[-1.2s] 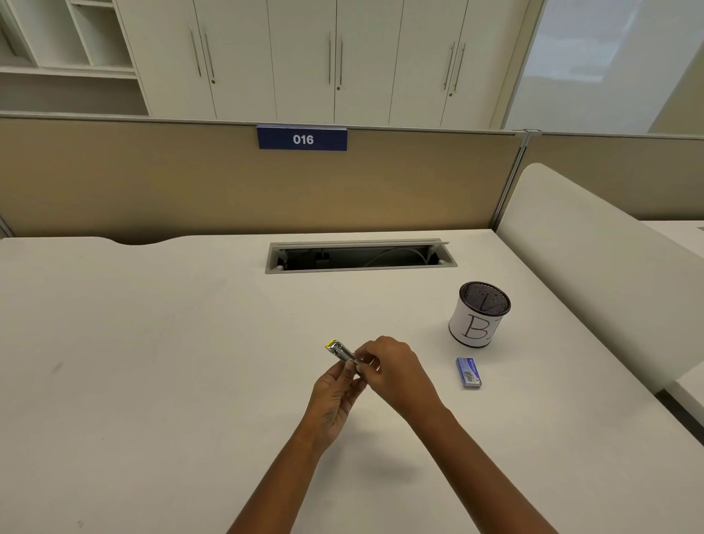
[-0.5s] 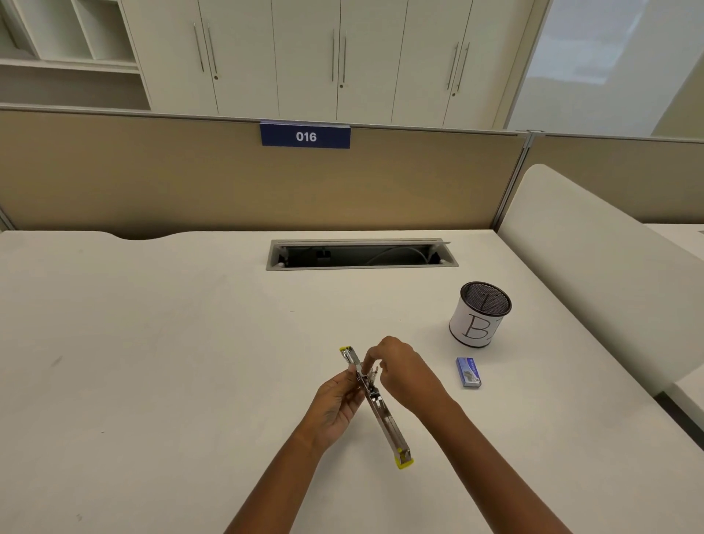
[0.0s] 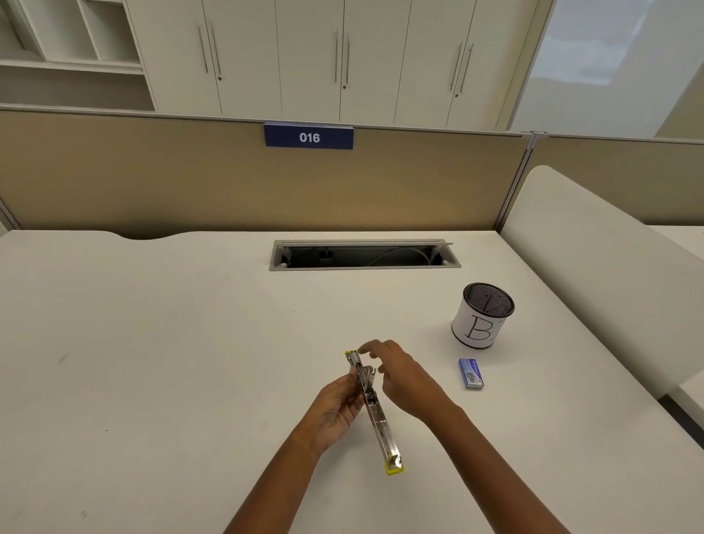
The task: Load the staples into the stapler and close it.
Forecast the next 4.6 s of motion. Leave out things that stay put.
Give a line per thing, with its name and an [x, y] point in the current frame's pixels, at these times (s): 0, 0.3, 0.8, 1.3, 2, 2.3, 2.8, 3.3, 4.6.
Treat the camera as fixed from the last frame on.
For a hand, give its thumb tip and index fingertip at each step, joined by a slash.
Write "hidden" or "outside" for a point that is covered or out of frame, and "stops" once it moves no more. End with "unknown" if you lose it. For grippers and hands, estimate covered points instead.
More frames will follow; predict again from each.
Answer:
metal stapler with yellow ends: [371, 399] [367, 398] [373, 403] [373, 403] [365, 367] [376, 384] [388, 387] [389, 400] [364, 374]
left hand: [355, 368]/[371, 373] [353, 371]/[367, 373] [358, 373]/[373, 379] [359, 374]/[374, 378] [357, 368]/[368, 370] [365, 381]/[379, 385] [329, 372]/[327, 363] [321, 390]/[307, 365] [316, 399]/[308, 417]
right hand: [392, 371]/[359, 348] [363, 371]/[361, 344] [366, 368]/[372, 341] [387, 373]/[372, 351] [356, 365]/[359, 335] [366, 355]/[354, 367] [367, 375]/[377, 368] [366, 383]/[386, 378] [357, 354]/[376, 358]

